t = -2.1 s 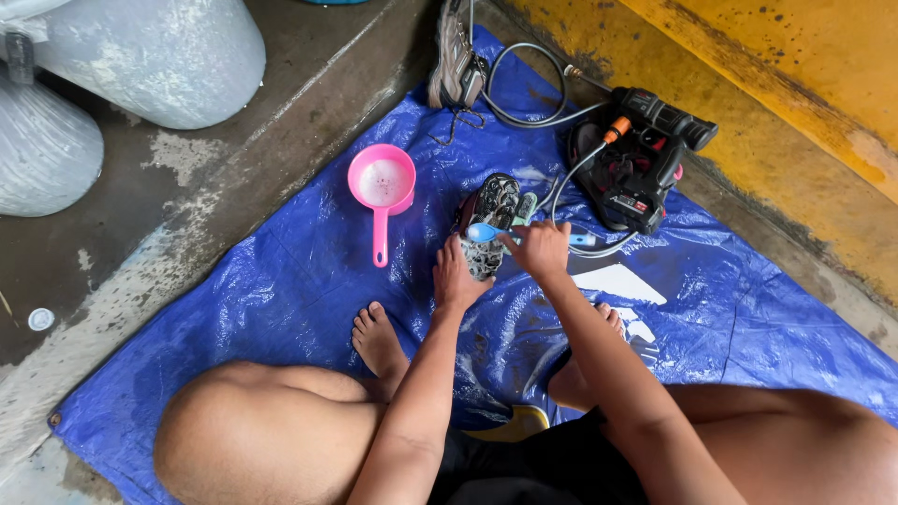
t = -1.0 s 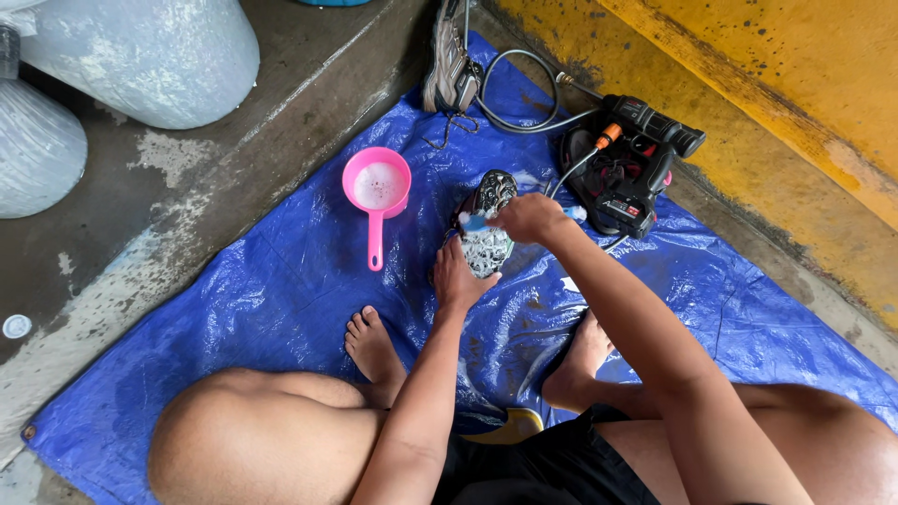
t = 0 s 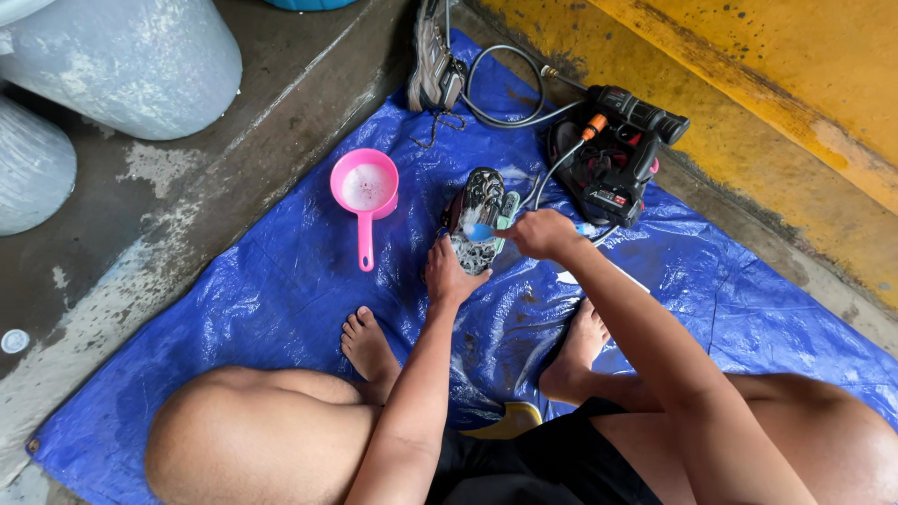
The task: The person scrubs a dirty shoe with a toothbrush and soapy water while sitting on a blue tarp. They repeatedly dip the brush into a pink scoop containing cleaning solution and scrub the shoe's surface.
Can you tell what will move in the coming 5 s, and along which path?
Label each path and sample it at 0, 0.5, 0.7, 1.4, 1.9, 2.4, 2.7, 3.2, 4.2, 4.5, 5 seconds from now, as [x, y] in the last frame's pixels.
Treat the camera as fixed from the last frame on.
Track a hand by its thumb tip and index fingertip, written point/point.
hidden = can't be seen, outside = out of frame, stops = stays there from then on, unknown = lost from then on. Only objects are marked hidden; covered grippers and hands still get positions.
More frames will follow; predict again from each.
soapy brown hiking shoe with black sole: [476, 220] [477, 222] [476, 222] [451, 222] [451, 230] [438, 239] stops
blue long-handled scrub brush: [530, 231] [531, 232] [530, 234] [519, 234] [514, 243] [510, 210] [495, 222] [496, 208] [470, 206] [473, 198] [489, 195]
left hand: [487, 277]/[447, 238] [488, 278]/[447, 239] [486, 278]/[445, 234] [471, 276]/[426, 235] [469, 278]/[416, 241] [463, 278]/[418, 248] [464, 278]/[419, 248] [464, 280]/[422, 249] [474, 273]/[427, 248] stops
right hand: [519, 239]/[510, 238] [519, 241]/[519, 241] [514, 238]/[502, 236] [510, 242]/[486, 236] [504, 251]/[487, 245] [474, 218]/[491, 215] [460, 241]/[483, 226] [459, 225]/[485, 211] [444, 229]/[463, 209] [445, 225]/[463, 204] [454, 224]/[475, 203]

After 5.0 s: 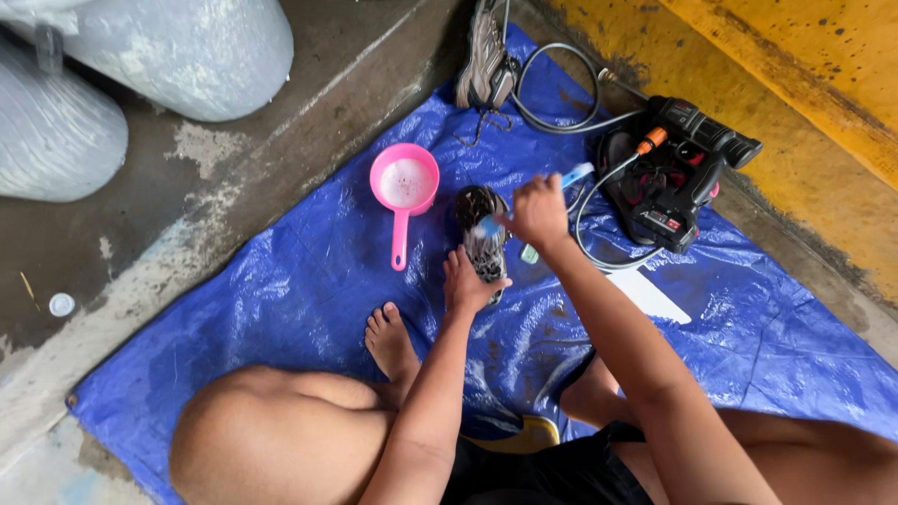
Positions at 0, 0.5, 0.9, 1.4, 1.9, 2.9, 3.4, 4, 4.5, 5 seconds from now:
soapy brown hiking shoe with black sole: [481, 240] [480, 239] [481, 238] [480, 233] [478, 234] [477, 238] [477, 238] [480, 236] [492, 233] [518, 239]
blue long-handled scrub brush: [533, 201] [543, 237] [538, 278] [517, 274] [514, 266] [524, 276] [535, 307] [518, 267] [540, 268] [558, 279]
left hand: [508, 285]/[463, 249] [507, 279]/[460, 245] [507, 283]/[459, 244] [504, 280]/[479, 230] [500, 279]/[477, 231] [506, 280]/[476, 229] [502, 279]/[473, 229] [506, 281]/[477, 231] [510, 283]/[466, 236] [505, 280]/[494, 237]
right hand: [493, 228]/[517, 207] [503, 240]/[535, 235] [509, 262]/[525, 272] [502, 265]/[497, 239] [499, 256]/[493, 232] [509, 267]/[501, 243] [513, 295]/[504, 273] [500, 257]/[494, 235] [528, 266]/[499, 241] [548, 277]/[520, 250]

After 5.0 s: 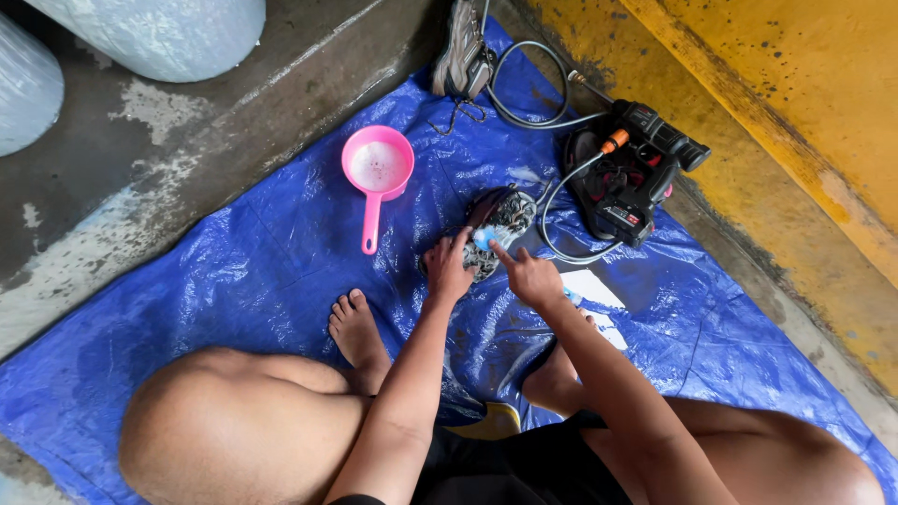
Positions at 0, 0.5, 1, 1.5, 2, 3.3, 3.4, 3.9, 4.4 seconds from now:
soapy brown hiking shoe with black sole: [490, 230] [473, 227] stops
blue long-handled scrub brush: [528, 269] [520, 280] [520, 272] [530, 262] [530, 268] [525, 269] [528, 266] [534, 261] [541, 255]
left hand: [474, 270]/[466, 226] [461, 272]/[454, 239] [465, 270]/[454, 238] [467, 269]/[454, 237] [465, 269]/[454, 237] [465, 271]/[454, 239] [465, 270]/[454, 239] [476, 258]/[475, 232] [475, 258]/[475, 235]
right hand: [518, 267]/[492, 240] [509, 275]/[490, 254] [501, 272]/[482, 256] [514, 259]/[489, 241] [515, 265]/[493, 246] [513, 264]/[490, 250] [516, 265]/[490, 249] [523, 253]/[500, 239] [530, 251]/[504, 234]

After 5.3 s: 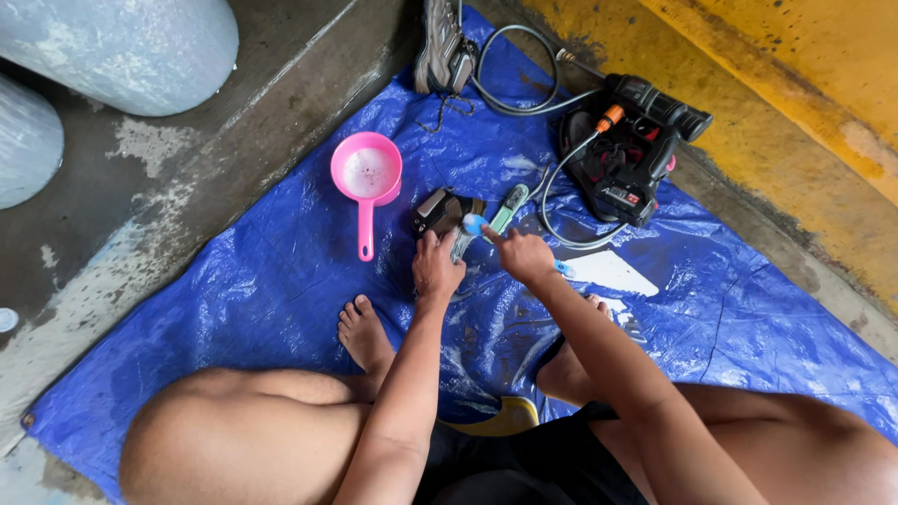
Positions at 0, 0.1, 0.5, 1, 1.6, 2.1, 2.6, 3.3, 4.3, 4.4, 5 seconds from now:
soapy brown hiking shoe with black sole: [446, 226] [445, 222] [447, 222] [446, 223] [467, 245] [450, 247] [442, 245] [449, 249] [453, 248] stops
blue long-handled scrub brush: [516, 247] [517, 243] [516, 244] [517, 250] [510, 231] [494, 275] [489, 257] [509, 237] [525, 233] [523, 227] [506, 243]
left hand: [457, 260]/[453, 234] [459, 258]/[453, 233] [459, 259]/[455, 235] [463, 260]/[448, 225] [462, 256]/[444, 217] [471, 253]/[420, 201] [466, 248]/[409, 209] [471, 251]/[419, 206] [474, 250]/[422, 206] [475, 253]/[423, 209] [471, 250]/[433, 206]
right hand: [507, 248]/[479, 230] [508, 249]/[481, 230] [508, 243]/[480, 229] [506, 250]/[480, 233] [494, 227]/[493, 222] [478, 254]/[476, 260] [471, 248]/[468, 223] [496, 239]/[465, 222] [512, 233]/[480, 221] [508, 235]/[475, 225] [495, 247]/[463, 238]

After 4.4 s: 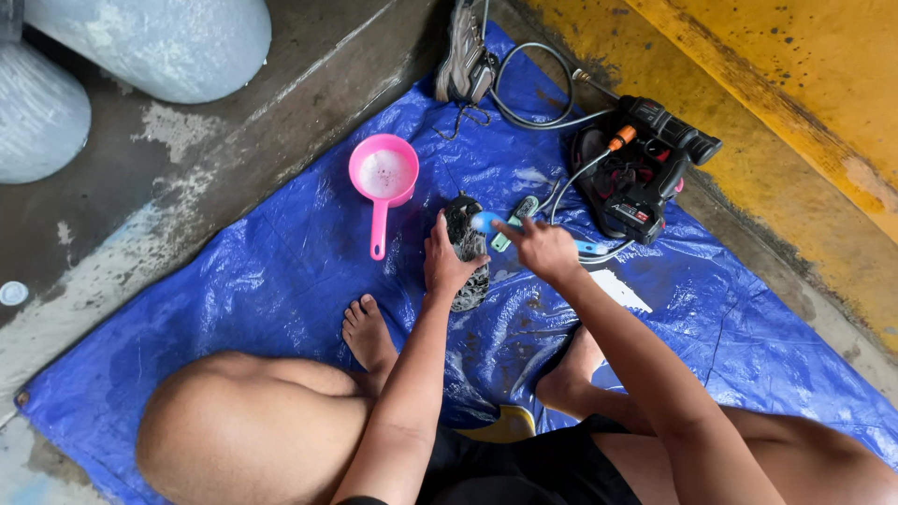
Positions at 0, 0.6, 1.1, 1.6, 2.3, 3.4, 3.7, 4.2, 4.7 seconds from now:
blue long-handled scrub brush: [537, 236] [519, 251] [524, 245] [526, 248] [506, 249] [430, 174] [473, 191] [517, 239] [523, 248]
left hand: [487, 259]/[439, 212] [482, 256]/[448, 211] [490, 259]/[461, 214] [487, 259]/[459, 216] [476, 250]/[443, 216] [459, 251]/[430, 229] [461, 249]/[423, 218] [485, 258]/[451, 214] [487, 260]/[455, 214]
right hand: [522, 242]/[490, 231] [508, 254]/[477, 243] [512, 245]/[483, 235] [512, 249]/[483, 240] [491, 254]/[481, 233] [403, 177]/[412, 174] [453, 195]/[432, 190] [509, 241]/[473, 219] [513, 247]/[483, 228]

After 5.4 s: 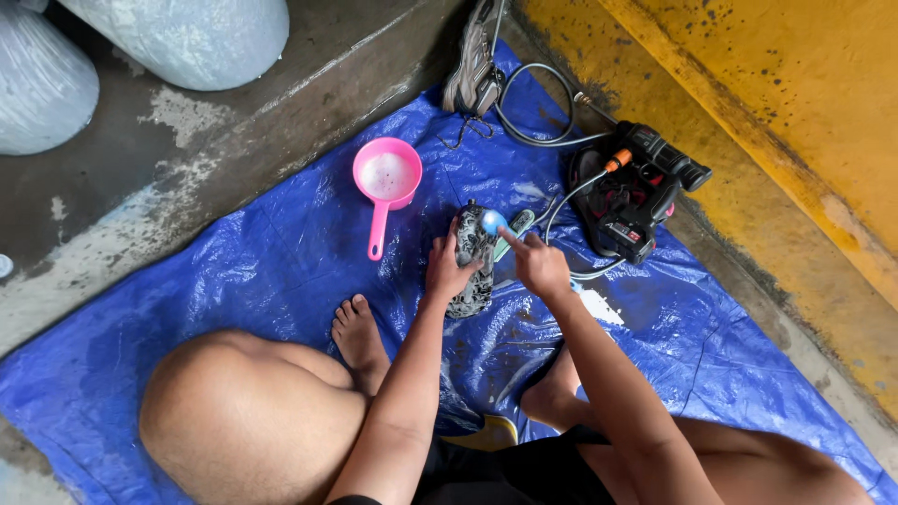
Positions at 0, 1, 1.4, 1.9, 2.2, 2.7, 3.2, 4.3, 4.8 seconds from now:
blue long-handled scrub brush: [533, 257] [530, 224] [524, 229] [522, 225] [534, 218] [520, 225] [526, 215] [539, 211] [517, 225]
right hand: [515, 256]/[489, 239] [487, 242]/[509, 229] [489, 246]/[509, 234] [485, 244]/[506, 230] [489, 236]/[511, 226] [481, 242]/[502, 227] [482, 239]/[505, 225] [488, 222]/[517, 219] [479, 227]/[504, 227]

